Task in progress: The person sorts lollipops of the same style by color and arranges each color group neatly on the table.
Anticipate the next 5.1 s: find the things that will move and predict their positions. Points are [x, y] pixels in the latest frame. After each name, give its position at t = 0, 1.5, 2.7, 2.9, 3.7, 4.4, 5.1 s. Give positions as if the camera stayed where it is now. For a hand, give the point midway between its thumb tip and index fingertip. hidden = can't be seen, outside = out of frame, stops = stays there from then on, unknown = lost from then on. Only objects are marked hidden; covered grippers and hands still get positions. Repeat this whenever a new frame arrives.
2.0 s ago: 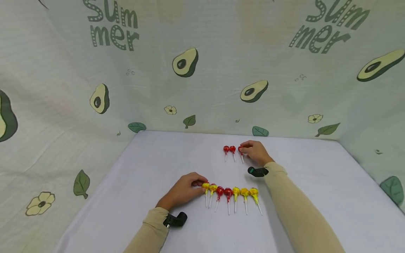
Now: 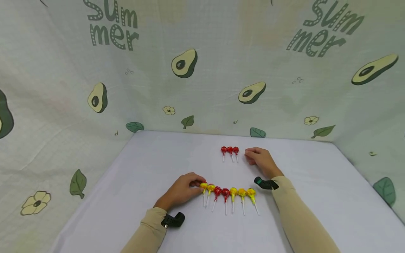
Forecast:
yellow lollipop: [204, 188] [204, 186] [201, 179] [201, 179] [201, 179] [206, 174] [214, 161]
left hand: [206, 188] [205, 187] [201, 179] [202, 179] [202, 178] [207, 173] [216, 160]
right hand: [248, 152] [258, 179] [254, 190] stops

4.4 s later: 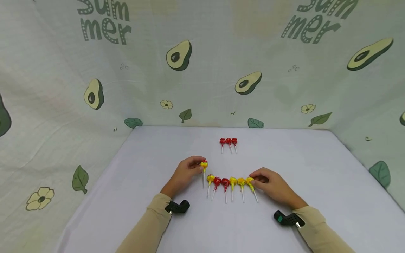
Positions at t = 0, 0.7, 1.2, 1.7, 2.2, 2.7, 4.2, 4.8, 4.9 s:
yellow lollipop: [204, 167] [212, 153] [215, 152] [217, 155] [220, 156] [222, 156] stops
left hand: [205, 166] [214, 152] [216, 152] [219, 154] [221, 155] [223, 156] stops

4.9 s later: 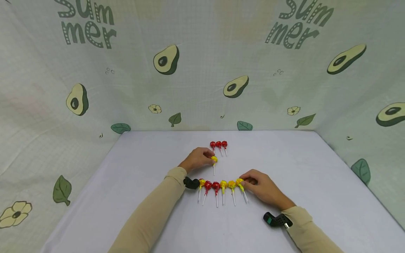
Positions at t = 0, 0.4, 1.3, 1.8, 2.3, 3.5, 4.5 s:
left hand: [216, 161] [216, 160] [208, 162] [204, 171] [202, 178] [203, 183] [203, 184]

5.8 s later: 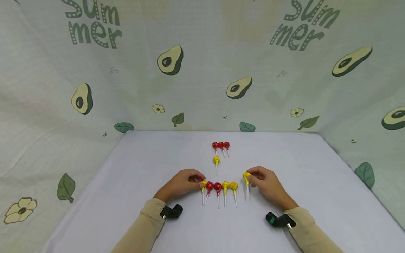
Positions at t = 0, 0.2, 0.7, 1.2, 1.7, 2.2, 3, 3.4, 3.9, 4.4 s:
yellow lollipop: [247, 178] [247, 178] [246, 175] [242, 168] [233, 160] [227, 157] [225, 159] [223, 161] stops
right hand: [250, 178] [250, 178] [249, 174] [244, 166] [235, 159] [230, 156] [227, 158] [227, 159] [227, 162] [229, 165]

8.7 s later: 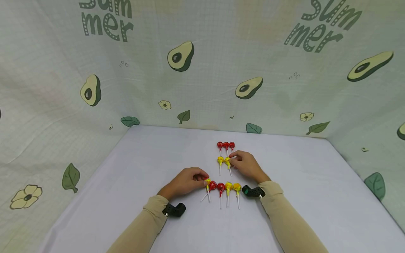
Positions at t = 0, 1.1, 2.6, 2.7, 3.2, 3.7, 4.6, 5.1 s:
yellow lollipop: [208, 183] [207, 183] [206, 179] [206, 179] [206, 178] [204, 176] [206, 166] [208, 163]
left hand: [209, 183] [209, 183] [207, 179] [207, 179] [205, 177] [205, 176] [207, 166] [210, 162]
right hand: [231, 161] [233, 161] [240, 183] [240, 184] [240, 186] stops

